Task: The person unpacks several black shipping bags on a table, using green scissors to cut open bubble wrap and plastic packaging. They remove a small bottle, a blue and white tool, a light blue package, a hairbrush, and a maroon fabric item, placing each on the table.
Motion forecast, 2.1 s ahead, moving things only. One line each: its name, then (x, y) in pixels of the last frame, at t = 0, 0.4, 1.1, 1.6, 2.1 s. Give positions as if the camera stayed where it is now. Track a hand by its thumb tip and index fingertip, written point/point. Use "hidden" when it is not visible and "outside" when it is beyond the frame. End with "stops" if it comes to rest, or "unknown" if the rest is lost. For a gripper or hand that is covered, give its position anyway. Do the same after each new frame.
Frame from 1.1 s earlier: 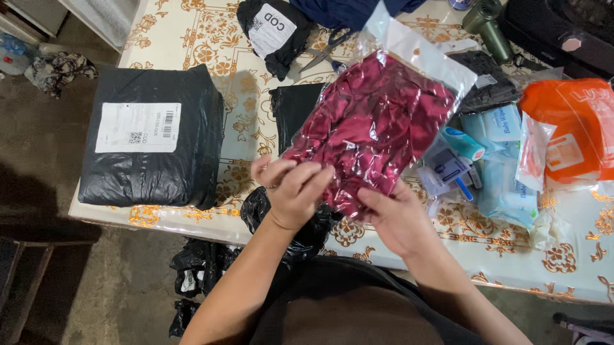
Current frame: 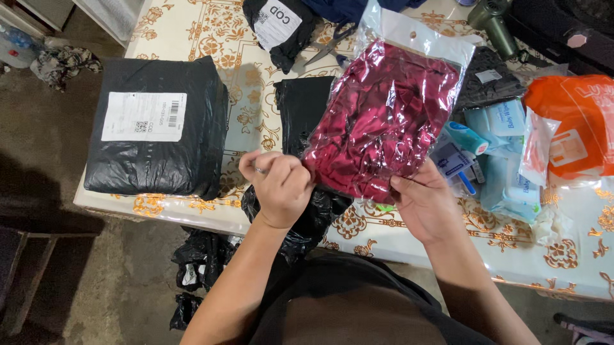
maroon fabric in clear plastic packet: (389, 113) (382, 138) (374, 127) (383, 86) (386, 60)
crumpled empty black shipping bag: (299, 220) (305, 212) (178, 301) hidden hidden
left hand: (308, 170)/(305, 178) (273, 213)/(275, 188) (233, 206)/(231, 198) (346, 142)/(346, 128) (349, 103)/(356, 101)
right hand: (396, 180)/(399, 148) (388, 182)/(388, 159) (383, 170)/(382, 144) (396, 157)/(399, 124) (412, 133)/(413, 108)

